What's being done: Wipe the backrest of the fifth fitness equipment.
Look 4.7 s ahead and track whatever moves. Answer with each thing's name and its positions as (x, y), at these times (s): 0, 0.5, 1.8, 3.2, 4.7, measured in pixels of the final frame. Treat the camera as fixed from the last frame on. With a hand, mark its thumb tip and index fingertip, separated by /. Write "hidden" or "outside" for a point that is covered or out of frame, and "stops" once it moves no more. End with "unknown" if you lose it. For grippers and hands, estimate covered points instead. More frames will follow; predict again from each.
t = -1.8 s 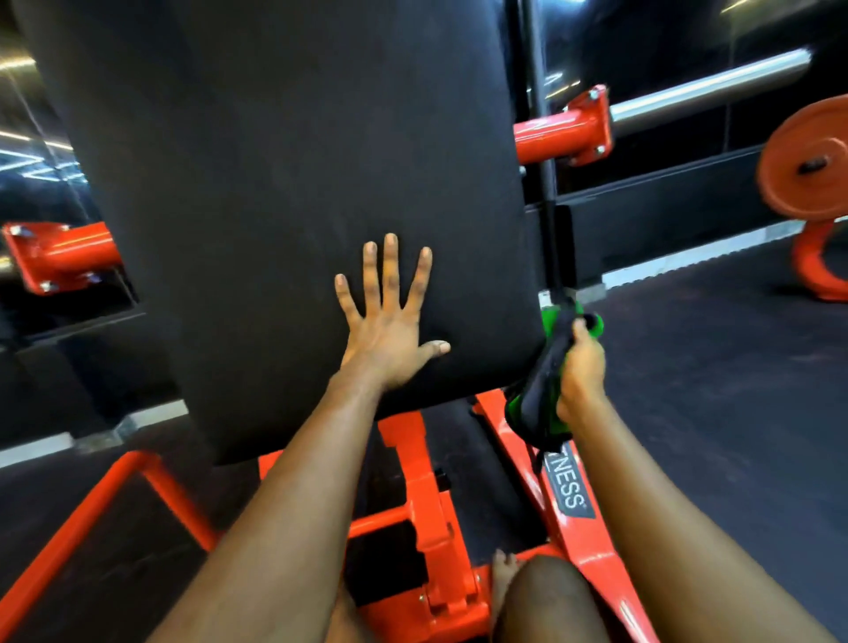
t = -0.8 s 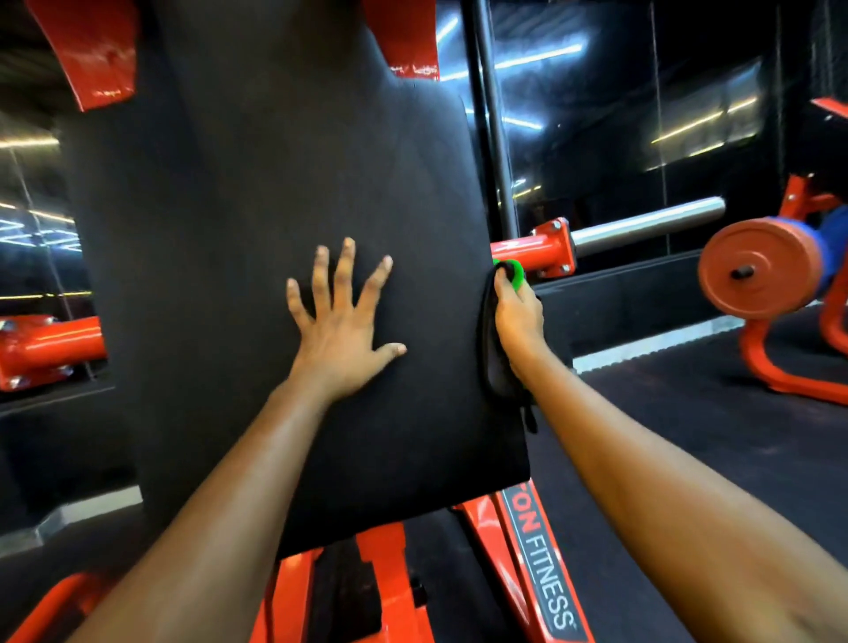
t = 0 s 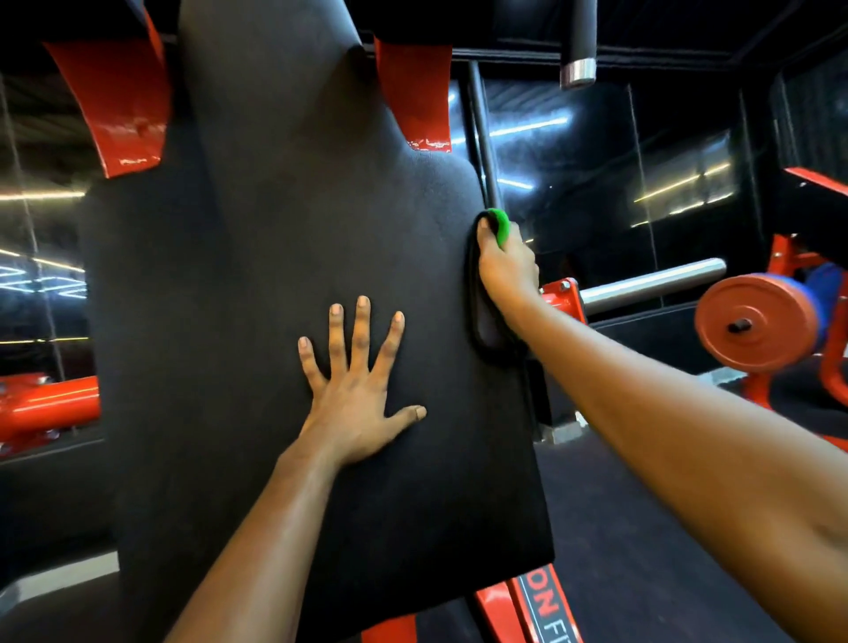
green and black cleaning cloth: (493, 282) (515, 375) (462, 186) (120, 305) (106, 204)
left hand: (428, 402)/(393, 309) (395, 291)/(378, 231) (386, 296)/(354, 223) (53, 216)/(59, 159) (156, 139)/(152, 141)
right hand: (483, 228)/(489, 236) (499, 328)/(505, 306) (438, 203)/(427, 166) (344, 253)/(310, 230) (332, 277)/(340, 218)

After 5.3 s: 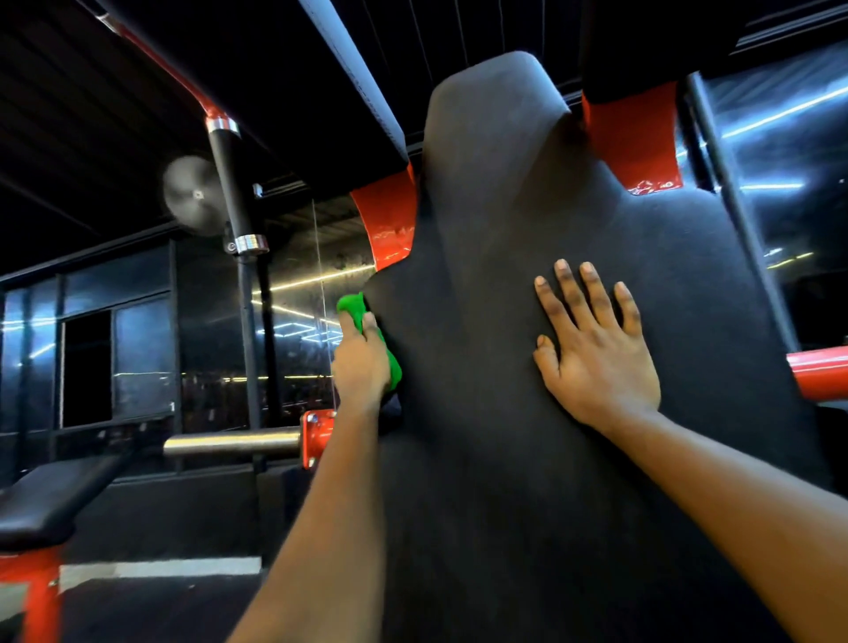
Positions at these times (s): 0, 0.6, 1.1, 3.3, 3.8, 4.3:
green and black cleaning cloth: (375, 347) (379, 370) (381, 352) hidden hidden outside
left hand: (367, 322)/(345, 313) (374, 356)/(353, 340) (369, 324)/(353, 312) unknown
right hand: (547, 336)/(555, 277) (548, 336)/(556, 277) (549, 335)/(558, 278) (547, 487)/(574, 427) (548, 490)/(573, 430) (590, 576)/(575, 521)

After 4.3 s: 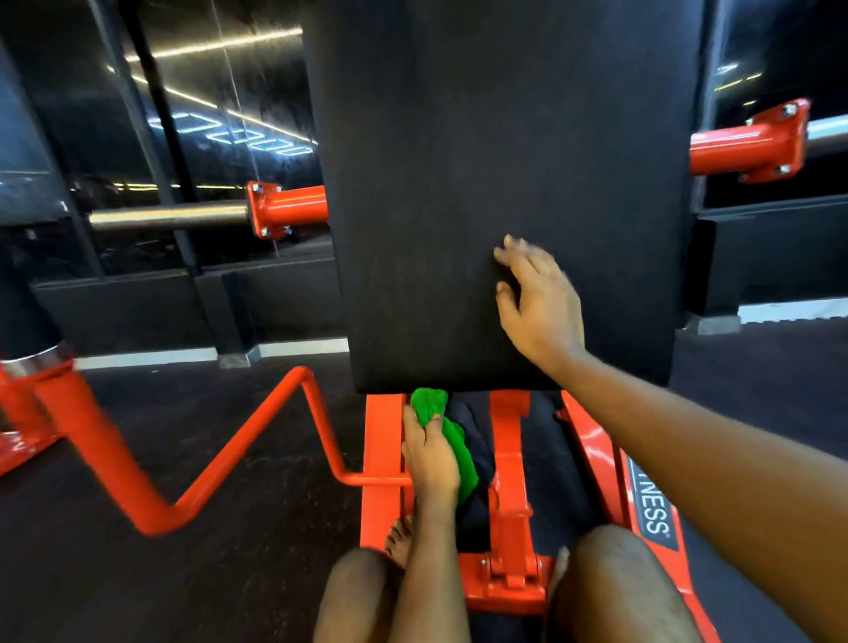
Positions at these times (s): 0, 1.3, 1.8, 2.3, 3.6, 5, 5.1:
green and black cleaning cloth: (450, 448) (758, 486) outside outside outside outside outside
left hand: (436, 414)/(432, 405) (734, 458)/(710, 441) (781, 405)/(785, 403) outside outside outside outside
right hand: (503, 286)/(499, 254) outside outside outside unknown

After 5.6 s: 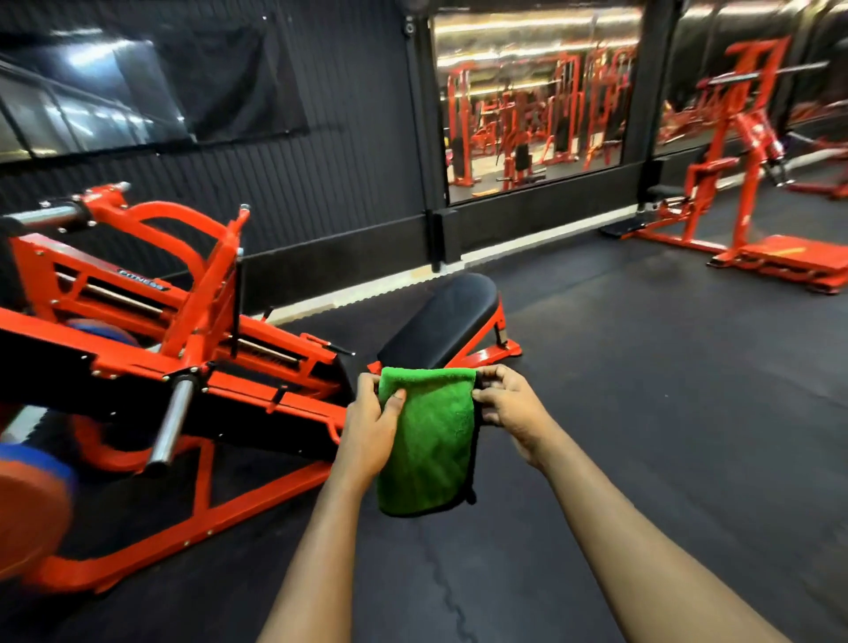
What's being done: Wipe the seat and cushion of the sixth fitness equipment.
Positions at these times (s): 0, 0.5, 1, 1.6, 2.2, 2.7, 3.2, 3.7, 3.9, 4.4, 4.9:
green and black cleaning cloth: (428, 439) (612, 365) (774, 320) outside outside hidden hidden hidden hidden hidden hidden
left hand: (399, 392)/(389, 390) (601, 322)/(593, 318) (773, 273)/(761, 274) outside outside unknown
right hand: (477, 401)/(470, 382) (656, 340)/(652, 333) (839, 312)/(839, 307) outside outside unknown

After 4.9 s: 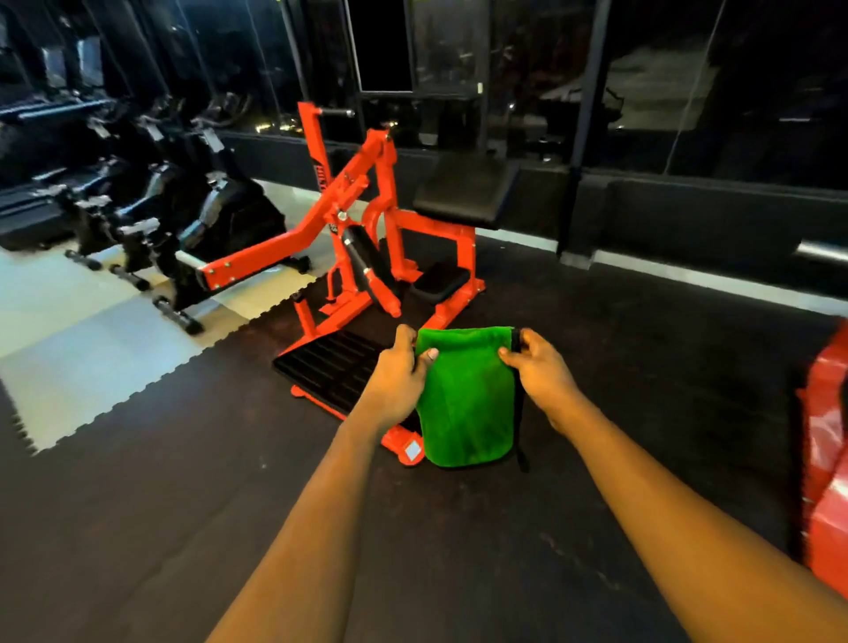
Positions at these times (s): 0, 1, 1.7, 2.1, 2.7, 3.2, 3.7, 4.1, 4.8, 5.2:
green and black cleaning cloth: (466, 395) (511, 202) (524, 155) (520, 155) (504, 166) (501, 164) (504, 163) (488, 167) (483, 168) (490, 168)
left hand: (434, 345)/(419, 344) (497, 174)/(492, 172) (512, 140)/(506, 139) (509, 142)/(505, 140) (500, 157)/(490, 156) (506, 159)/(491, 156) (515, 159)/(499, 156) (494, 161)/(484, 158) (486, 161)/(475, 158) (499, 161)/(485, 160)
right hand: (497, 349)/(496, 344) (529, 181)/(530, 181) (534, 142)/(535, 141) (530, 145)/(531, 145) (512, 160)/(512, 162) (515, 175)/(513, 169) (517, 172)/(513, 166) (518, 173)/(514, 167) (507, 165)/(506, 170) (508, 161)/(506, 168)

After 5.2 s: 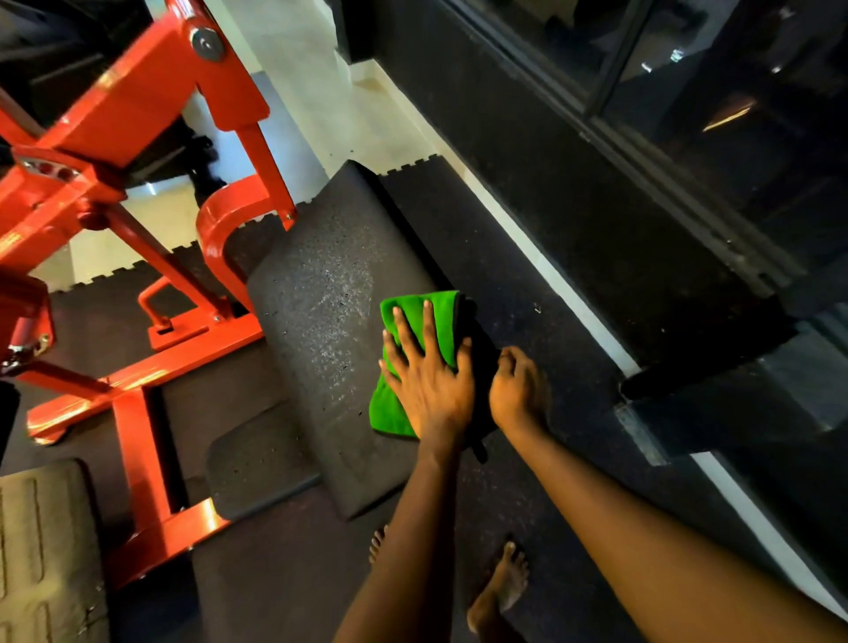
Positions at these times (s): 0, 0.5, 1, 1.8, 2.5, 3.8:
green and black cleaning cloth: (419, 361) (382, 283) (402, 324) (378, 281) (320, 198) (304, 285)
left hand: (465, 345)/(426, 309) (418, 256)/(385, 234) (437, 292)/(407, 264) (414, 257)/(389, 229) (337, 160)/(329, 168) (332, 286)/(302, 256)
right hand: (507, 352)/(497, 353) (508, 355)/(498, 358) (505, 346)/(501, 353) (466, 286)/(470, 312) (432, 238)/(439, 263) (431, 239)/(441, 265)

